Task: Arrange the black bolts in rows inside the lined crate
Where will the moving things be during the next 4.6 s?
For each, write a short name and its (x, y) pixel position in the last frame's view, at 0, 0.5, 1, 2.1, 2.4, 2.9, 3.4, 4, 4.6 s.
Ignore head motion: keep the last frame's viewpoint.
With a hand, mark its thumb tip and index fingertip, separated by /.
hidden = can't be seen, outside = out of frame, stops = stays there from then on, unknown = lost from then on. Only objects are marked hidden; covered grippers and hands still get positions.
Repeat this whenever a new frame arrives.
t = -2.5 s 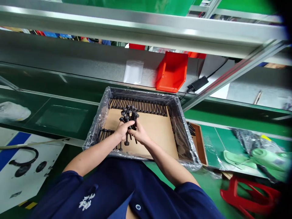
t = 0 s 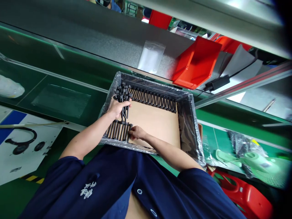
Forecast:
bunch of black bolts: (123, 100) (128, 104) (131, 112) (129, 110) (132, 110) (131, 111) (130, 110) (132, 112) (133, 114)
black bolt: hidden hidden (140, 117) (131, 134) (130, 135) hidden hidden hidden hidden
black bolt: hidden hidden hidden hidden (141, 107) (150, 115) (133, 133) stops
left hand: (131, 103)/(131, 100) (134, 108)/(132, 108) (139, 116)/(139, 113) (137, 111)/(136, 110) (138, 114)/(139, 113) (138, 113)/(140, 111) (138, 112)/(137, 113) (139, 114)/(138, 115) (140, 118)/(140, 116)
right hand: (129, 132)/(131, 134) (136, 116)/(136, 119) (141, 113)/(142, 114) (132, 137)/(132, 139) (142, 111)/(139, 113) (147, 113)/(151, 114) (132, 132)/(135, 130) (138, 121)/(139, 124) (144, 112)/(145, 115)

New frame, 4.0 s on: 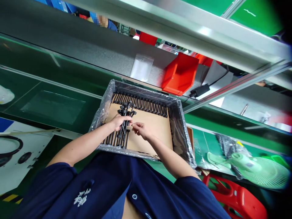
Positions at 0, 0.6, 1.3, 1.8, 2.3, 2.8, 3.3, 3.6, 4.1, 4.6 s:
black bolt: hidden (140, 118) (130, 139) (129, 140) (129, 140) hidden hidden hidden hidden hidden
black bolt: hidden hidden hidden hidden (133, 121) (135, 138) (130, 139) stops
black bolt: hidden hidden hidden hidden hidden hidden hidden hidden (135, 133) (140, 137)
right hand: (131, 125)/(132, 128) (137, 116)/(138, 120) (131, 140)/(129, 141) (132, 140)/(130, 141) (134, 118)/(134, 121) (132, 133)/(137, 132) (129, 136)/(135, 132) (131, 127)/(133, 129) (132, 128)/(133, 127) (142, 138)/(140, 139)

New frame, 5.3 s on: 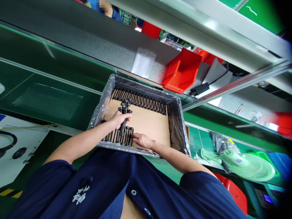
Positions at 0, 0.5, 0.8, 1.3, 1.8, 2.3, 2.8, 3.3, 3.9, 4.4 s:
bunch of black bolts: (125, 113) (129, 117) (129, 117) (128, 116) (128, 117) (130, 117) (129, 117) (127, 115) (127, 114) (129, 117)
black bolt: hidden (133, 121) (139, 120) (135, 137) (134, 137) (134, 137) (134, 137) hidden hidden hidden
black bolt: hidden hidden hidden hidden hidden hidden (143, 120) (139, 138) (136, 138) (136, 139)
black bolt: hidden hidden hidden hidden hidden hidden hidden (133, 115) (134, 114) (138, 119)
left hand: (132, 115)/(130, 116) (136, 123)/(136, 122) (134, 123)/(133, 122) (134, 122)/(131, 121) (134, 122)/(131, 121) (136, 123)/(134, 123) (135, 122)/(133, 122) (132, 121)/(131, 120) (134, 119)/(130, 117) (137, 122)/(133, 121)
right hand: (133, 140)/(133, 142) (133, 121)/(132, 119) (142, 116)/(142, 117) (135, 129)/(136, 129) (134, 130)/(136, 129) (136, 122)/(136, 123) (142, 119)/(144, 122) (139, 139)/(139, 140) (138, 140)/(137, 141) (137, 118)/(136, 119)

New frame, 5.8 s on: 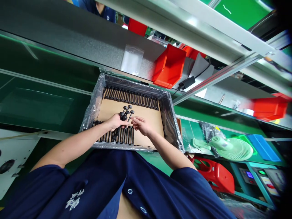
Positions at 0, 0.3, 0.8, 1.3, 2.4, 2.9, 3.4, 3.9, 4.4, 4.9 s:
bunch of black bolts: (125, 117) (124, 118) (124, 119) (125, 119) (122, 114) (121, 114) (117, 110) (126, 112) (131, 113) (137, 116)
black bolt: (130, 116) (136, 118) (143, 126) (136, 137) (136, 137) (136, 137) hidden hidden hidden hidden
black bolt: hidden hidden hidden hidden (127, 125) (145, 131) (139, 133) (137, 137) (137, 136) (140, 137)
left hand: (133, 124)/(128, 122) (132, 124)/(128, 123) (131, 127)/(128, 122) (129, 129)/(128, 123) (130, 115)/(128, 119) (128, 113)/(123, 117) (124, 108)/(120, 112) (132, 109)/(131, 112) (136, 112)/(134, 112) (144, 119)/(141, 120)
right hand: (133, 118)/(133, 121) (137, 114)/(138, 116) (142, 127)/(142, 128) (137, 142)/(137, 143) (127, 130)/(129, 131) (146, 129)/(144, 130) (141, 130)/(139, 131) (138, 138)/(138, 139) (140, 136)/(137, 138) (144, 117)/(143, 121)

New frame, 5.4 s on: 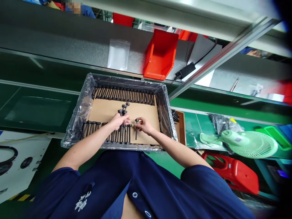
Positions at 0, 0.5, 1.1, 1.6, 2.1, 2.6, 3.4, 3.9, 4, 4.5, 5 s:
bunch of black bolts: (123, 114) (123, 113) (121, 112) (126, 112) (128, 114) (120, 108) (126, 111) (129, 115) (129, 114) (126, 109) (126, 108)
black bolt: (136, 129) (134, 133) (131, 135) (131, 135) (131, 135) (131, 135) hidden hidden hidden hidden hidden
black bolt: hidden hidden hidden (126, 115) (131, 115) (141, 127) (137, 131) (134, 134) stops
black bolt: hidden hidden hidden hidden hidden hidden hidden (134, 115) (133, 114) (135, 114) (140, 129)
left hand: (129, 115)/(127, 115) (128, 114)/(127, 114) (127, 111)/(125, 114) (130, 119)/(128, 117) (133, 124)/(132, 119) (125, 111)/(124, 113) (127, 116)/(128, 116) (133, 120)/(132, 121) (132, 119)/(131, 120) (128, 113)/(126, 116) (127, 112)/(125, 116)
right hand: (135, 124)/(137, 119) (133, 138)/(134, 139) (133, 134)/(132, 135) (126, 117)/(129, 116) (128, 115)/(129, 113) (140, 120)/(143, 118) unknown

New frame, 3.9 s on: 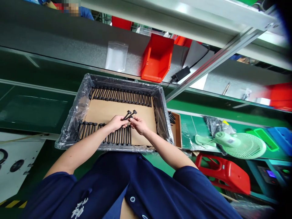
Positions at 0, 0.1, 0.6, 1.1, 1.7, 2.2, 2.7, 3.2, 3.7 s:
bunch of black bolts: (126, 116) (126, 116) (123, 110) (123, 110) (124, 110) (124, 110) (124, 110) (125, 110) (129, 120)
black bolt: (131, 116) (130, 115) (133, 115) (137, 130) (140, 123) (135, 133) (132, 136) stops
left hand: (130, 122)/(129, 122) (129, 120)/(129, 121) (125, 114)/(124, 117) (125, 113)/(123, 117) (126, 115)/(124, 118) (126, 115)/(125, 118) (126, 115)/(124, 118) (124, 116)/(125, 117) (131, 125)/(131, 127)
right hand: (130, 119)/(130, 120) (132, 116)/(132, 118) (140, 110)/(139, 112) (134, 123)/(136, 122) (144, 129)/(145, 126) (135, 138)/(137, 135) (133, 141)/(134, 139) (134, 137)/(137, 137) (138, 117)/(138, 118)

